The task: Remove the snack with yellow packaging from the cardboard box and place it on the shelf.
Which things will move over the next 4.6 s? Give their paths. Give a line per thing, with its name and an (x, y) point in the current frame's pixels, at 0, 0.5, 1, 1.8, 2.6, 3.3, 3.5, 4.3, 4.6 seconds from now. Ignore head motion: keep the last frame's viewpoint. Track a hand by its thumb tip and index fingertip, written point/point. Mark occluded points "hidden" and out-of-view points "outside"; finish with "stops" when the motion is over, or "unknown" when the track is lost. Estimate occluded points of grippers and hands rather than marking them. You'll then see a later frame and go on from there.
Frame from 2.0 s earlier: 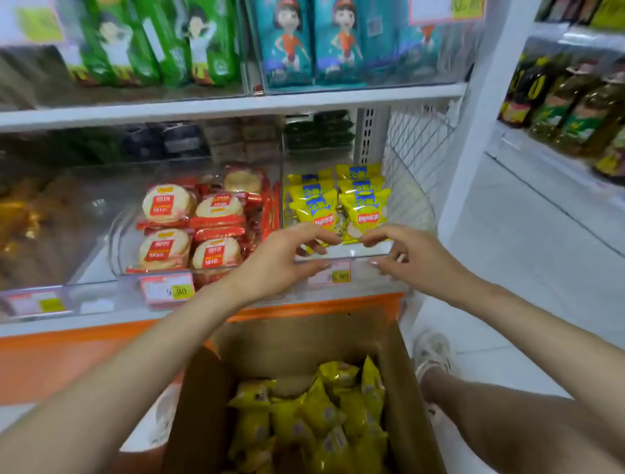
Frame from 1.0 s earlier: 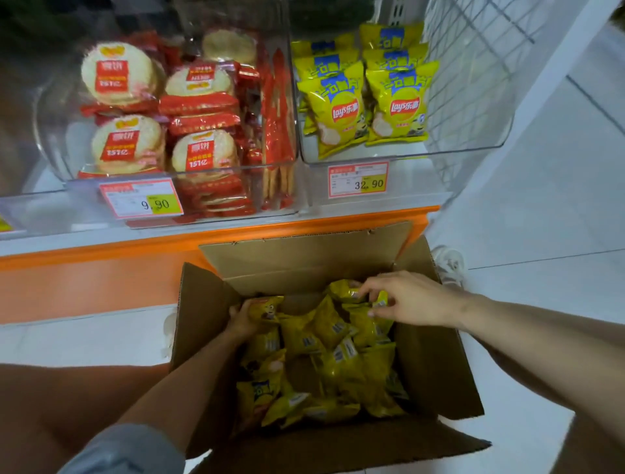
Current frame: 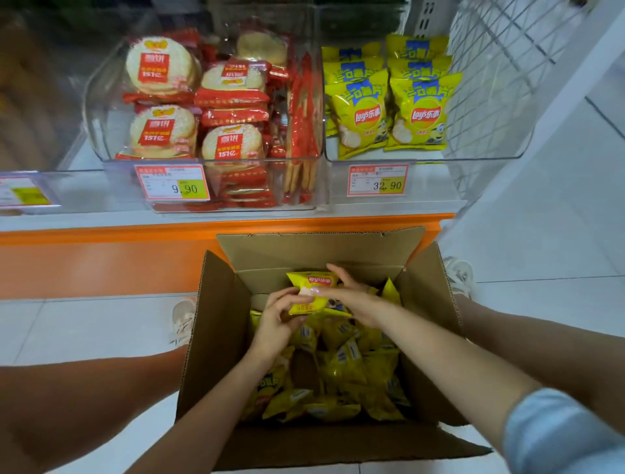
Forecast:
yellow Lay's chip bag: (314, 291) (343, 310) (328, 323) (404, 294) (456, 88) (424, 138) (426, 134) (434, 139) (434, 139)
yellow Lay's chip bag: (273, 376) (273, 372) (290, 326) (328, 283) (403, 78) (378, 135) (385, 131) (367, 132) (367, 132)
left hand: (299, 320)/(310, 301) (265, 392)/(259, 354) (287, 329)/(271, 312) (333, 291)/(311, 261) (399, 87)/(391, 21) (369, 149)/(384, 93) (383, 134)/(395, 82) (320, 301)/(322, 282) (312, 361)/(310, 346)
right hand: (312, 289)/(324, 267) (341, 313)/(349, 280) (328, 332)/(331, 294) (395, 299)/(409, 237) (457, 99)/(477, 38) (433, 143)/(443, 88) (432, 134)/(443, 85) (367, 293)/(357, 270) (343, 364)/(337, 334)

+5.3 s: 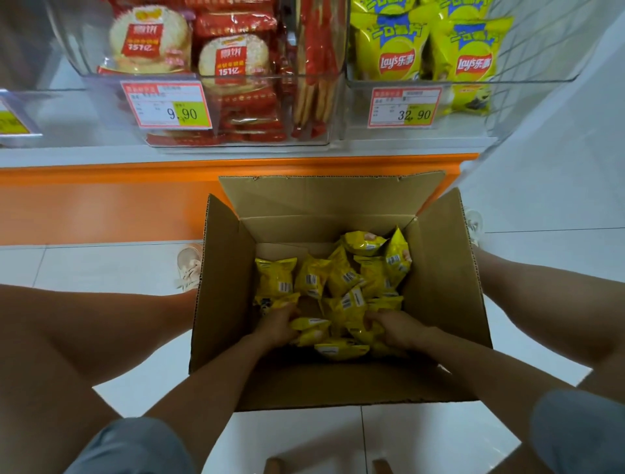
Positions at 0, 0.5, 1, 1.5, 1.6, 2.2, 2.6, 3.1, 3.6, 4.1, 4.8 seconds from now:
yellow Lay's chip bag: (309, 329) (327, 318) (330, 333) (326, 333) (327, 334) (313, 265) (328, 249) (324, 270) (354, 215) (413, 136) (433, 17)
yellow Lay's chip bag: (369, 330) (367, 319) (367, 331) (359, 341) (360, 342) (360, 303) (365, 290) (373, 283) (392, 244) (472, 194) (522, 7)
left hand: (299, 331)/(300, 311) (314, 298)/(309, 297) (330, 311)/(317, 307) (326, 317)/(320, 312) (326, 318)/(320, 314) (307, 267)/(302, 262) (310, 249)/(313, 249) (324, 283)/(322, 250) (338, 228)/(341, 228) (429, 146)/(415, 74) (441, 18)/outside
right hand: (381, 332)/(367, 325) (374, 302)/(360, 291) (362, 313)/(358, 296) (369, 335)/(359, 308) (369, 336)/(360, 310) (362, 303)/(368, 278) (375, 297)/(357, 259) (388, 285)/(356, 256) (413, 251)/(392, 220) (502, 189)/(489, 139) outside

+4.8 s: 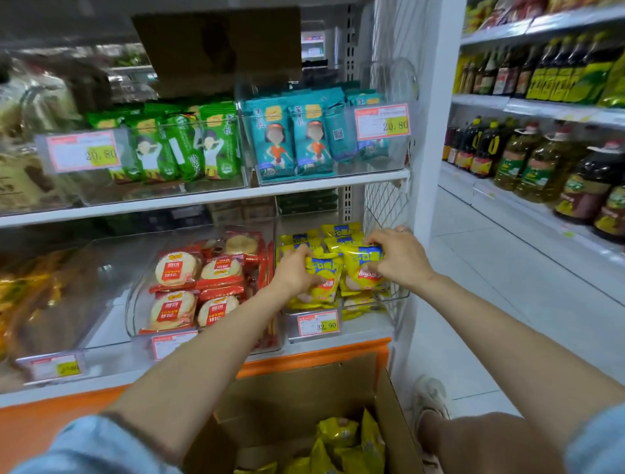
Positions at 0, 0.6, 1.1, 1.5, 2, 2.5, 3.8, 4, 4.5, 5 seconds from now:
yellow Lay's chip bag: (322, 279) (324, 295) (326, 293) (313, 297) stops
yellow Lay's chip bag: (363, 270) (356, 290) (358, 298) (367, 294) stops
yellow Lay's chip bag: outside outside outside outside outside outside (333, 468) outside outside (327, 465)
yellow Lay's chip bag: outside outside outside outside outside hidden outside outside outside (285, 449)
left hand: (324, 281)/(310, 256) (316, 306)/(317, 283) (327, 295)/(321, 269) (309, 358)/(313, 345) outside/(284, 466) outside/(296, 467) outside outside outside (289, 460)/(273, 452)
right hand: (361, 267)/(364, 242) (363, 299)/(353, 273) (357, 294)/(352, 265) (346, 334)/(337, 321) (325, 445)/(318, 437) outside (324, 467)/(338, 454) outside/(337, 464) outside/(336, 462) (323, 460)/(318, 456)

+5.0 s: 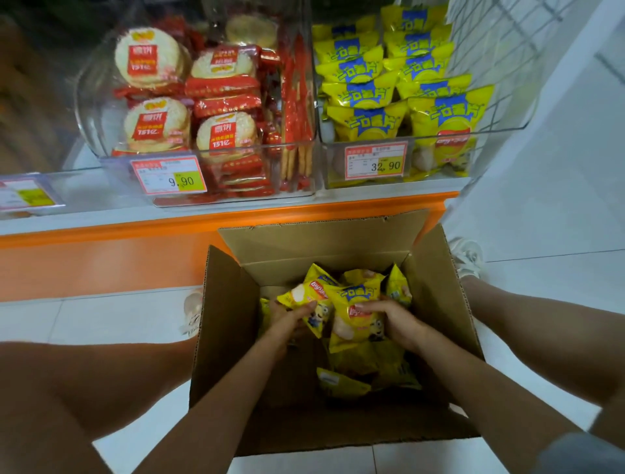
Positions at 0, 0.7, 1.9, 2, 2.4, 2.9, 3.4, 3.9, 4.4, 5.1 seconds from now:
yellow Lay's chip bag: (355, 312) (387, 288) outside outside outside outside outside stops
yellow Lay's chip bag: (312, 296) (334, 285) outside outside outside outside outside stops
yellow Lay's chip bag: (343, 384) (343, 384) (343, 384) (343, 384) (343, 384) (343, 384) (343, 384) (343, 384) (341, 387) (347, 313)
left hand: (315, 304)/(298, 296) (327, 280)/(313, 267) (356, 10)/outside (353, 8)/outside outside (358, 14)/outside (350, 119)/(355, 82) (312, 311)/(316, 291) (319, 374)/(320, 368) (323, 298)/(328, 302)
right hand: (353, 309)/(346, 304) (384, 284)/(371, 273) outside outside outside (430, 7)/outside (400, 147)/(404, 79) (368, 296)/(361, 271) (361, 340)/(354, 324) (361, 323)/(354, 299)

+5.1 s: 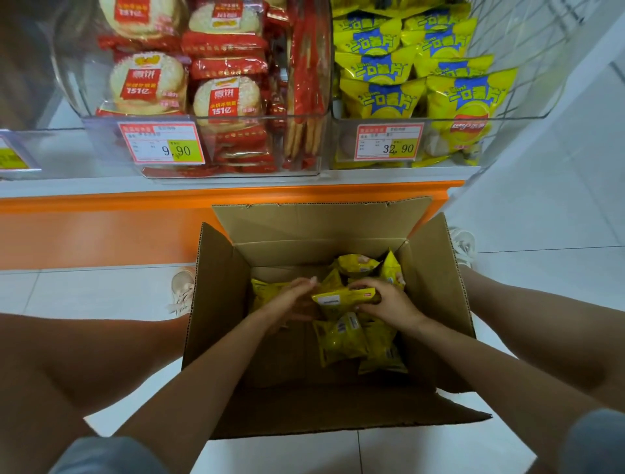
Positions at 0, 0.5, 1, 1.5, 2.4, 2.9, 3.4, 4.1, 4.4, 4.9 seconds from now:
yellow Lay's chip bag: (344, 298) (335, 284) (348, 286) (354, 291) (364, 275) (368, 268) (389, 259) (553, 5) outside outside
yellow Lay's chip bag: (268, 293) (268, 293) (272, 297) (300, 306) (329, 271) (326, 265) (321, 253) outside outside outside
left hand: (319, 282)/(323, 286) (330, 297)/(324, 267) (288, 310)/(279, 287) (294, 309)/(292, 295) (308, 281)/(315, 269) (318, 270)/(325, 275) (322, 257)/(307, 250) outside outside outside
right hand: (355, 309)/(349, 285) (355, 284)/(353, 265) (358, 297)/(362, 259) (361, 303)/(365, 268) (366, 294)/(368, 263) (365, 270)/(369, 259) (385, 258)/(398, 241) (541, 22)/outside outside outside

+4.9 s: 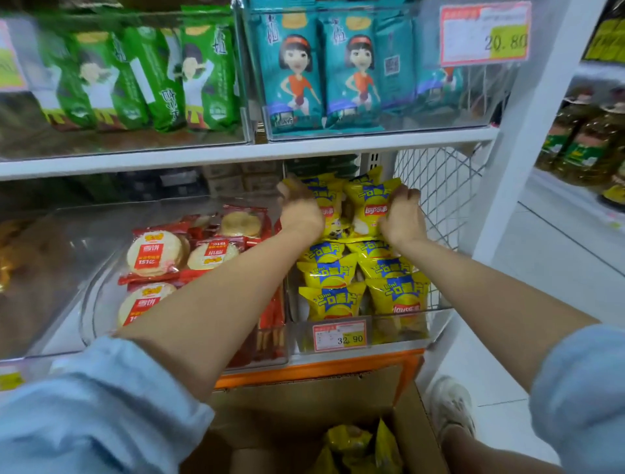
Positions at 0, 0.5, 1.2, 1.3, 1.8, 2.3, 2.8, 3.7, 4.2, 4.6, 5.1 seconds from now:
yellow Lay's chip bag: (372, 206) (376, 218) stops
yellow Lay's chip bag: (387, 448) (387, 448) (387, 448) (387, 448) (384, 454) (357, 430) (373, 431) (370, 442) (361, 426) (398, 283) (324, 230)
yellow Lay's chip bag: outside outside outside outside outside outside outside outside outside (305, 360) (274, 262)
left hand: (307, 208)/(281, 175) (335, 272)/(331, 241) outside/(342, 472) outside/(359, 469) outside/(388, 466) (348, 458)/(336, 448) outside/(333, 449) outside outside/(314, 452) (305, 371)/(308, 334) (278, 270)/(261, 238)
right hand: (386, 218)/(397, 196) (370, 283)/(368, 250) (359, 465)/(348, 442) (368, 452)/(358, 433) (388, 430)/(374, 421) (370, 444)/(365, 399) (371, 448)/(359, 399) (367, 462)/(355, 413) (366, 457)/(345, 401) (415, 327)/(413, 259) (321, 248)/(328, 203)

